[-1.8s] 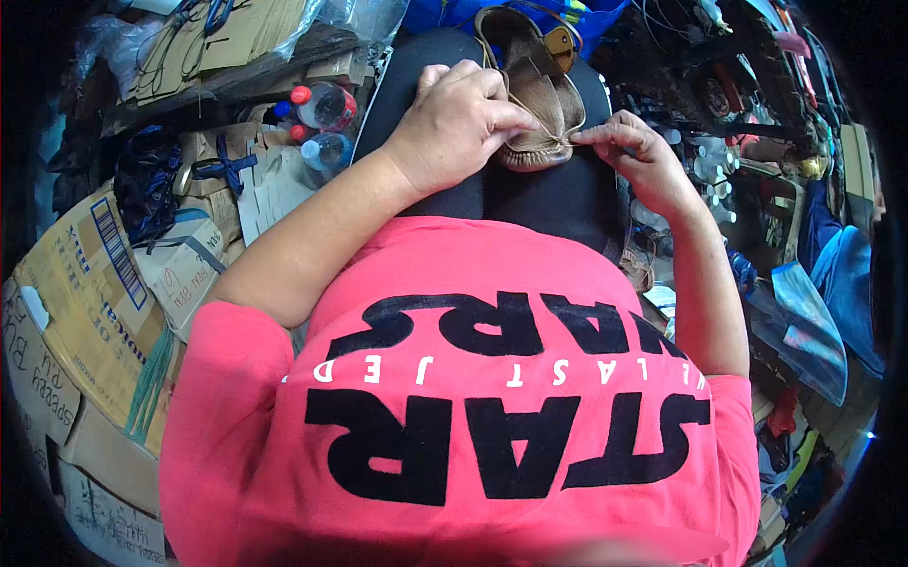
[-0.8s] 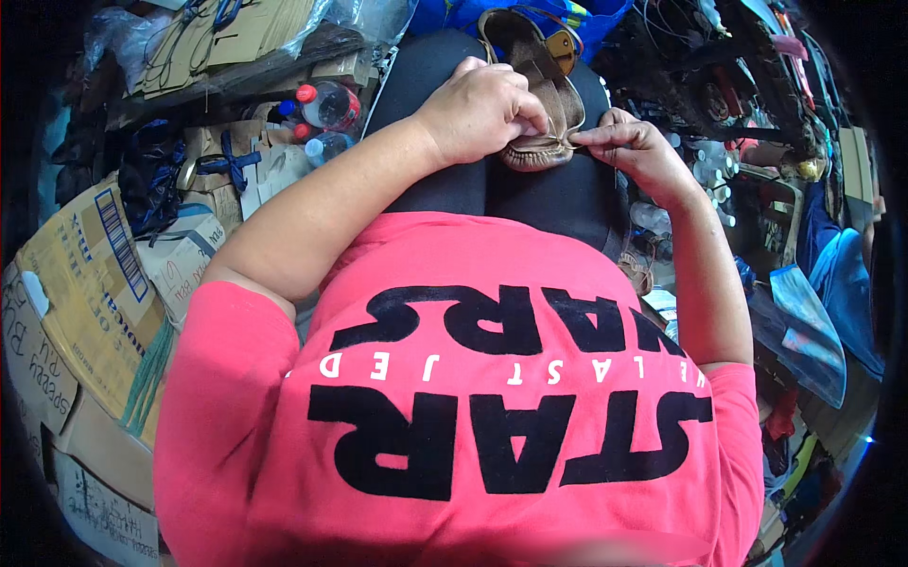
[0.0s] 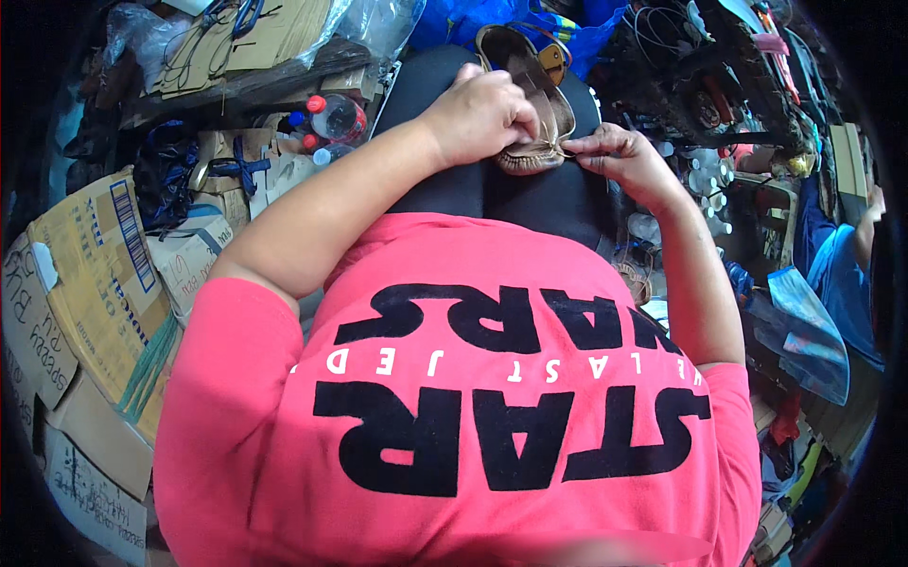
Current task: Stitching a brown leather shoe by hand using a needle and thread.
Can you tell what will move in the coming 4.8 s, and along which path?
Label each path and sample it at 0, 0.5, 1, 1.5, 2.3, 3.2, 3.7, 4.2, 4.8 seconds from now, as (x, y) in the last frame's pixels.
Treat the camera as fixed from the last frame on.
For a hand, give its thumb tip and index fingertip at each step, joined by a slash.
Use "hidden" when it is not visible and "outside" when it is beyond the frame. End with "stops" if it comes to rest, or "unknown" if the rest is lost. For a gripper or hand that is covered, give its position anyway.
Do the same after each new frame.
tan thread with needles: (550, 142) (548, 141) (550, 142) (552, 135) (552, 135) (561, 144) (584, 148) (556, 146) (558, 140)
left hand: (519, 136)/(527, 134) (509, 141)/(517, 136) (511, 142)/(517, 137) (518, 127)/(526, 127) (520, 136)/(532, 132) (522, 139)/(522, 133) (541, 150)/(543, 148) (536, 149)/(538, 145) (518, 108)/(510, 110)
right hand: (581, 164)/(565, 144) (581, 164)/(572, 142) (583, 163)/(571, 146) (584, 150)/(568, 139) (581, 160)/(564, 140) (586, 152)/(591, 153) (628, 146)/(633, 145) (582, 154)/(582, 149) (644, 92)/(628, 94)

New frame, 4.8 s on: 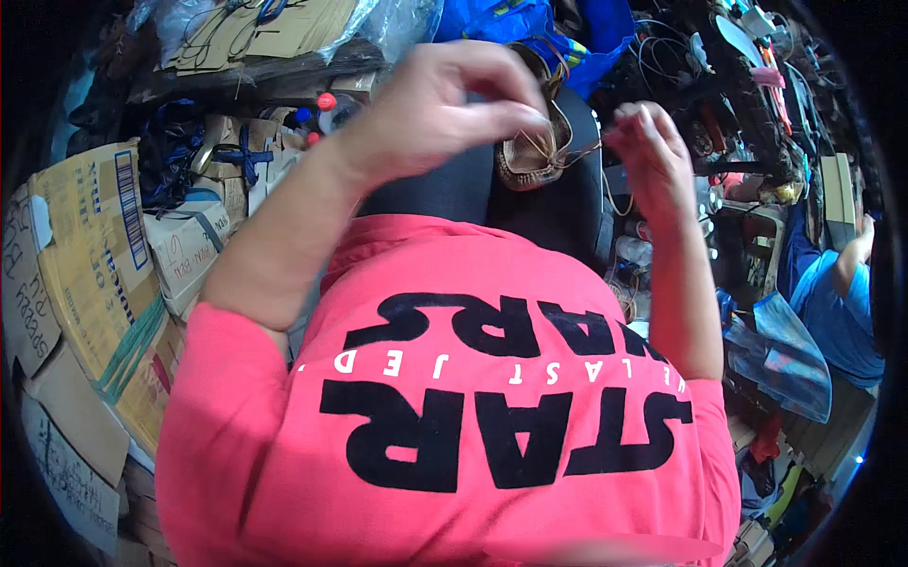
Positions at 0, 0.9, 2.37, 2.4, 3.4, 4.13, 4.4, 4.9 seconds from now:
tan thread with needles: (559, 156) (550, 154) (545, 152) (546, 153) (546, 151) (528, 164) (540, 153) (538, 153)
left hand: (527, 122)/(520, 123) (373, 60)/(387, 37) (452, 120)/(461, 109) (466, 120)/(478, 106) (494, 131)/(498, 121) (494, 171)/(496, 164) (514, 131)/(516, 123) (526, 146)/(524, 135)
right hand: (641, 117)/(627, 118) (645, 210)/(647, 195) (616, 189)/(619, 196) (619, 189)/(620, 196) (617, 145)/(614, 134) (546, 146)/(546, 149) (558, 143)/(559, 136) (546, 155)/(547, 151)

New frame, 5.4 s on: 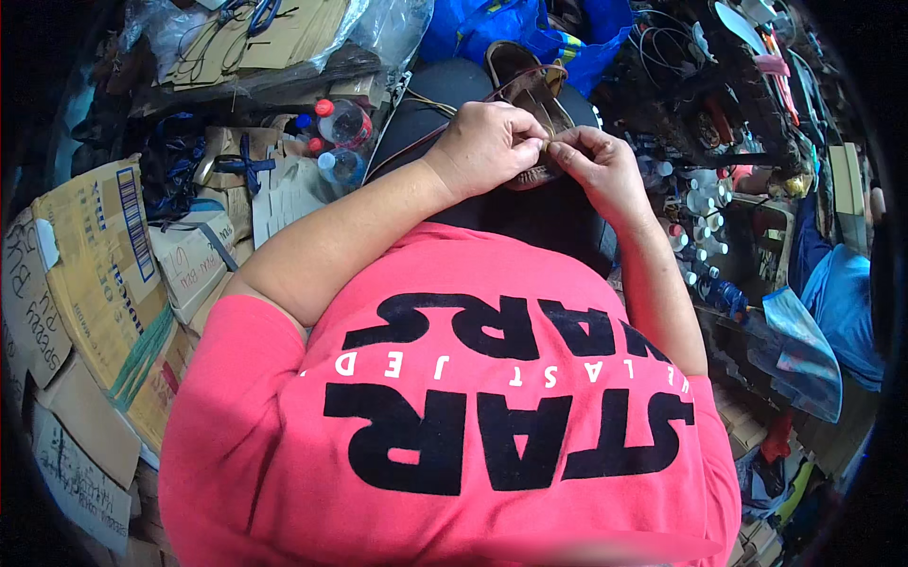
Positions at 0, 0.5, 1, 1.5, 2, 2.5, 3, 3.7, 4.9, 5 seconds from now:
brown leather shoe: (533, 111) (536, 113) (530, 116) (534, 116) (531, 122) (523, 119) (531, 127) stops
tan thread with needles: (546, 143) (544, 153) (552, 149) (548, 157) (545, 147) (537, 141) (569, 152) (561, 164) (555, 165) (554, 165)
left hand: (536, 143)/(542, 135) (532, 138)/(529, 130) (533, 153)/(539, 152) (531, 137)/(525, 134) (497, 147)/(518, 104) (442, 117)/(445, 102) (549, 151)/(547, 143) (553, 159)/(553, 156) (540, 162)/(559, 163) (536, 162)/(560, 163)
right hand: (552, 149)/(550, 148) (550, 167)/(546, 164) (562, 164)/(565, 127) (559, 196)/(543, 182) (587, 164)/(590, 166) (689, 180)/(681, 184) (594, 149)/(588, 141) (576, 170)/(571, 161) (577, 181)/(571, 168) (579, 183)/(570, 170)

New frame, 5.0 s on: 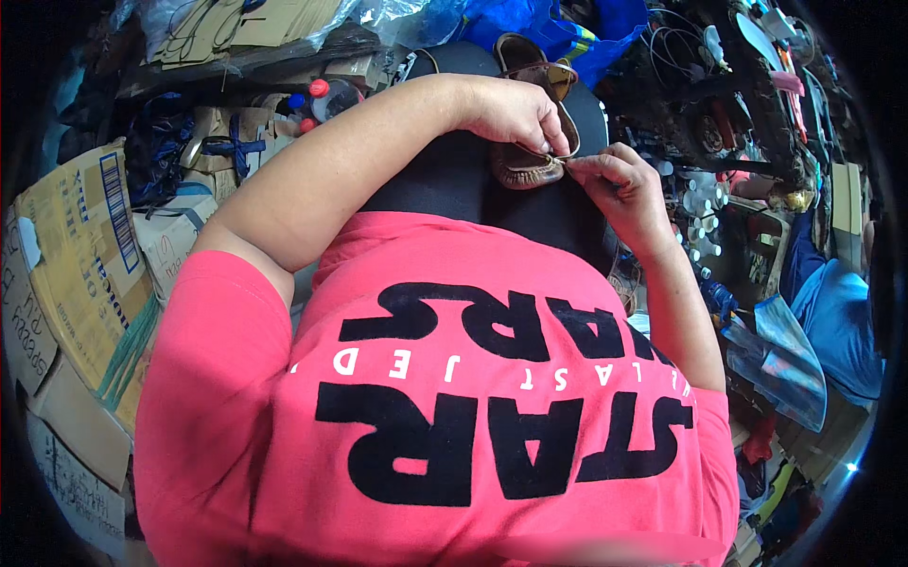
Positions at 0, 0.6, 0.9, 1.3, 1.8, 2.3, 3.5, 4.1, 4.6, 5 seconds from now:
brown leather shoe: (536, 116) (533, 116) (532, 118) (530, 121) (523, 116) (527, 117) (544, 99) stops
tan thread with needles: (558, 160) (552, 163) (548, 156) (548, 157) (548, 149) (542, 147) (540, 130) (526, 127) (532, 140) (574, 155)
left hand: (540, 156)/(564, 158) (533, 160)/(550, 154) (542, 143)/(544, 127) (486, 125)/(486, 113) (463, 31)/(445, 82) (383, 34)/(383, 26) (519, 101)/(522, 72) (600, 14)/(606, 2) (498, 118)/(502, 105) (564, 160)/(555, 140)
right hand: (582, 180)/(574, 166) (579, 169)/(565, 166) (563, 160)/(558, 155) (599, 145)/(603, 148) (651, 125)/(647, 169) (656, 160)/(658, 126) (558, 149)/(572, 160) (555, 150)/(573, 162) (565, 146)/(573, 160) (577, 158)/(597, 158)

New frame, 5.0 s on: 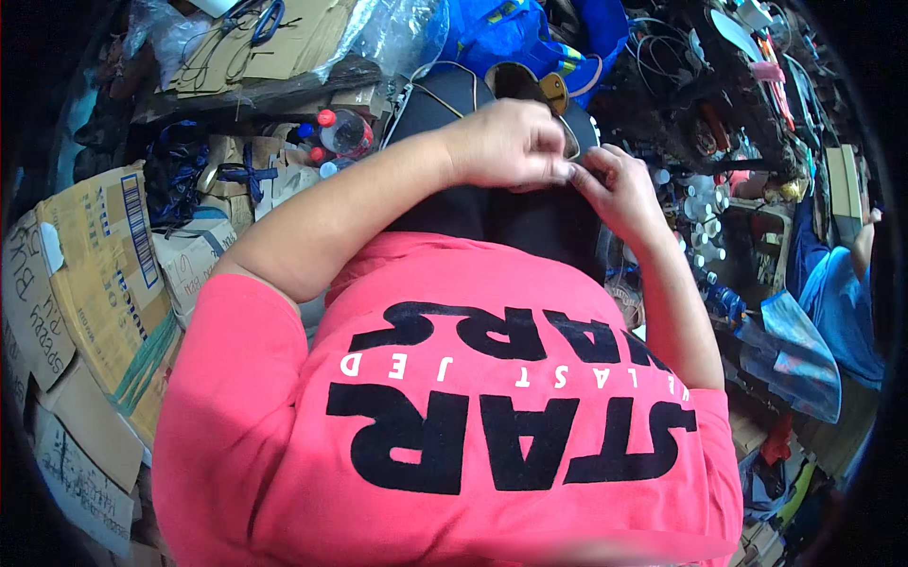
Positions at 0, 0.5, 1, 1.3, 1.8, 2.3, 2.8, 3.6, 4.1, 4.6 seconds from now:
brown leather shoe: (536, 125) (531, 140) (534, 145) (536, 146) (533, 143) (533, 144) (540, 142) (530, 135) stops
tan thread with needles: (566, 170) (571, 173) (551, 168) (556, 171) (552, 171) (550, 172) (558, 175) (541, 169) stops
left hand: (556, 175)/(547, 157) (562, 143)/(554, 135) (528, 130)/(541, 123) (556, 153)/(557, 145) (550, 153)/(560, 156) (550, 154)/(559, 159) (550, 174)/(566, 169) (489, 170)/(513, 161) (460, 167)/(483, 162) (471, 164)/(477, 157)
right hand: (569, 172)/(589, 171) (612, 215)/(623, 224) (604, 186)/(589, 173) (600, 184)/(586, 173) (593, 176)/(581, 167) (592, 178)/(576, 167) (594, 193)/(579, 179) (579, 209)/(563, 180) stops

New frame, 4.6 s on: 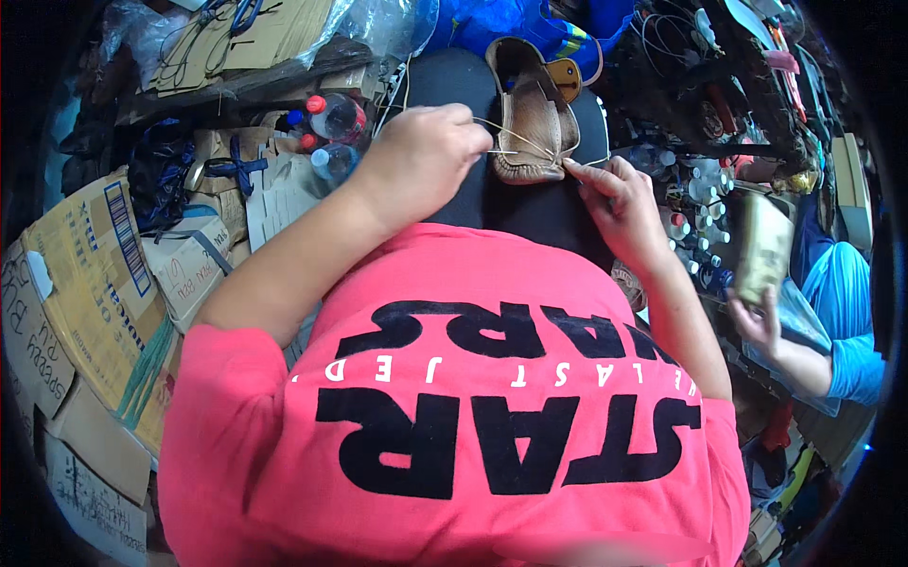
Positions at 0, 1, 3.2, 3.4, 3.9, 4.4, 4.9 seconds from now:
tan thread with needles: (541, 153) (552, 156) (541, 119) (549, 152) (531, 119) (552, 143) (575, 140)
left hand: (471, 149)/(477, 141) (521, 152)/(532, 149) (535, 156)/(537, 150) (446, 136)/(460, 129) (564, 242)/(551, 238) (138, 48)/(130, 40) (543, 143)/(549, 135)
right hand: (589, 193)/(570, 167) (592, 172)/(569, 155) (588, 161)/(582, 156) (617, 174)/(608, 167) (598, 153)/(590, 158) (698, 291)/(699, 289) (595, 140)/(590, 132)

